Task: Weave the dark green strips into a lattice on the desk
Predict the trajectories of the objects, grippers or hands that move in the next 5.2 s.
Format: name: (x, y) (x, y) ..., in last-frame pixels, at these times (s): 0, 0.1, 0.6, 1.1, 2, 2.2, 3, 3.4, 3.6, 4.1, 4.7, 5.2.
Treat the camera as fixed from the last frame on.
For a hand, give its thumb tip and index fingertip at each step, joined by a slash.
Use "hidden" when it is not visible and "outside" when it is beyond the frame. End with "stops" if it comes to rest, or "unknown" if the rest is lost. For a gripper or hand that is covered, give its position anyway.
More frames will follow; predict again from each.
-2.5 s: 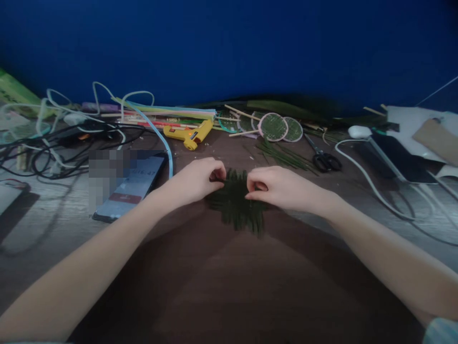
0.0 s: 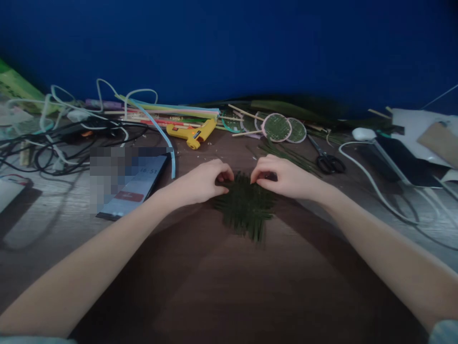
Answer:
thin dark green leaf strip: hidden hidden hidden (243, 182) (252, 176) (260, 163) hidden hidden hidden hidden hidden hidden
left hand: (225, 190)/(229, 182) (225, 190)/(229, 182) (226, 190)/(229, 184) (225, 190)/(228, 186) (223, 200)/(221, 188) (223, 200)/(221, 184) (235, 202)/(239, 189) (233, 198)/(236, 189) (233, 198)/(236, 190) (232, 199)/(235, 191) (231, 199)/(240, 191) (224, 177)/(232, 178)
right hand: (260, 180)/(255, 186) (260, 183)/(256, 188) (256, 193)/(257, 189) (256, 193)/(257, 189) (264, 175)/(269, 177) (271, 164)/(276, 165) (258, 183)/(256, 183) (252, 195)/(248, 190) (253, 195)/(248, 192) (263, 183)/(258, 183) (259, 198)/(255, 189) (244, 219)/(248, 203)

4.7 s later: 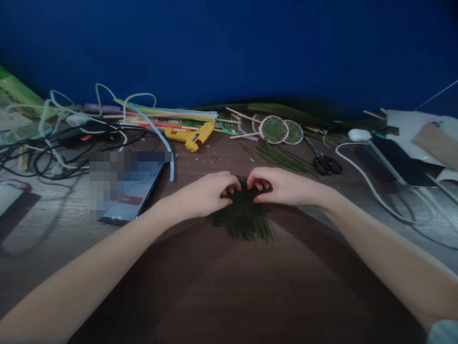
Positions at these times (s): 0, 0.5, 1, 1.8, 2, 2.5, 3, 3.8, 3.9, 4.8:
left hand: (230, 201)/(238, 193) (222, 180)/(230, 180) (218, 188)/(219, 188) (218, 197)/(224, 196) (218, 196)/(223, 196) (218, 198)/(222, 191) stops
right hand: (257, 200)/(253, 191) (242, 221)/(246, 205) (247, 196)/(245, 194) (241, 208)/(236, 199) (241, 207)/(236, 198) (242, 208)/(235, 192) (240, 207)/(232, 194) (241, 207)/(234, 191) (241, 207)/(235, 191) (266, 161)/(260, 160)

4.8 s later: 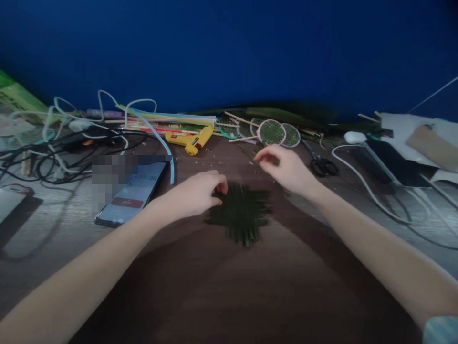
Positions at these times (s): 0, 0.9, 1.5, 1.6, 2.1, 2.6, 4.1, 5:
thin dark green leaf strip: hidden (272, 171) (273, 175) (273, 176) (272, 174) (271, 174) (262, 173) (257, 160)
left hand: (218, 200)/(221, 195) (232, 212)/(236, 213) (219, 186)/(223, 188) (222, 191)/(231, 197) (231, 217)/(240, 207) (222, 191)/(225, 187) (219, 185)/(218, 186) (222, 200)/(224, 183)
right hand: (263, 164)/(258, 163) (272, 184)/(282, 182) (279, 187)/(288, 189) (277, 192)/(288, 191) (288, 187)/(287, 190) (289, 188)/(287, 191) (278, 178)/(275, 178) (262, 167)/(260, 166)

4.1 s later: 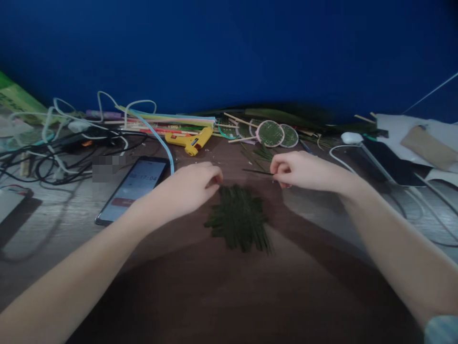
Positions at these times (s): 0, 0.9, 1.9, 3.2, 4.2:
thin dark green leaf strip: (262, 173) (257, 160) (248, 175) (241, 186) (240, 189)
left hand: (219, 185)/(219, 186) (223, 200)/(224, 183) (223, 204)/(224, 185) (222, 203)/(228, 189) (217, 195)/(228, 190)
right hand: (278, 178)/(275, 178) (262, 167)/(259, 166) (254, 178)/(255, 181) (241, 195)/(249, 198) (241, 199)/(250, 199)

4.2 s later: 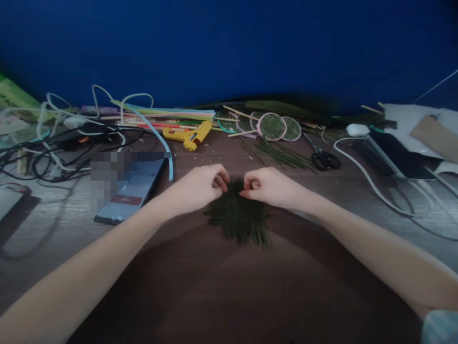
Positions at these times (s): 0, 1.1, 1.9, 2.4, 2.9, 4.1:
left hand: (216, 191)/(227, 185) (216, 184)/(229, 186) (228, 189)/(229, 191) (228, 190)/(225, 196) (222, 194)/(227, 199) (226, 194)/(227, 197)
right hand: (241, 195)/(250, 194) (243, 193)/(251, 194) (239, 187)/(249, 190) (239, 177)/(235, 181) (239, 192)/(233, 187) (235, 195)/(236, 191)

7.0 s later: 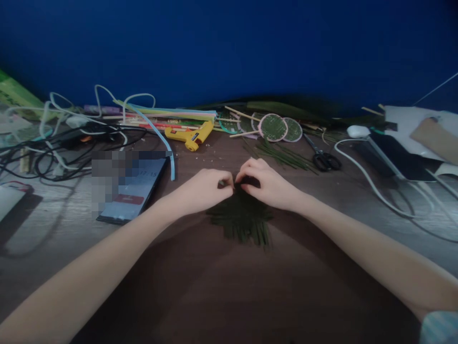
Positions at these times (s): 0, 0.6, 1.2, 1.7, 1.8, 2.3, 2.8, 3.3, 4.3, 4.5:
left hand: (231, 189)/(231, 195) (229, 189)/(230, 195) (228, 195)/(238, 194) (223, 192)/(236, 189) (224, 193)/(236, 190) (238, 194)/(238, 196) (241, 192)/(236, 198) (236, 189)/(236, 196) (236, 192)/(238, 195) (235, 193)/(241, 195)
right hand: (244, 186)/(238, 186) (241, 190)/(243, 191) (244, 177)/(252, 174) (246, 192)/(249, 189) (246, 191)/(250, 189) (246, 181)/(244, 174) (249, 173)/(242, 171) (247, 186)/(243, 180) (247, 193)/(250, 188) (248, 196)/(250, 183)

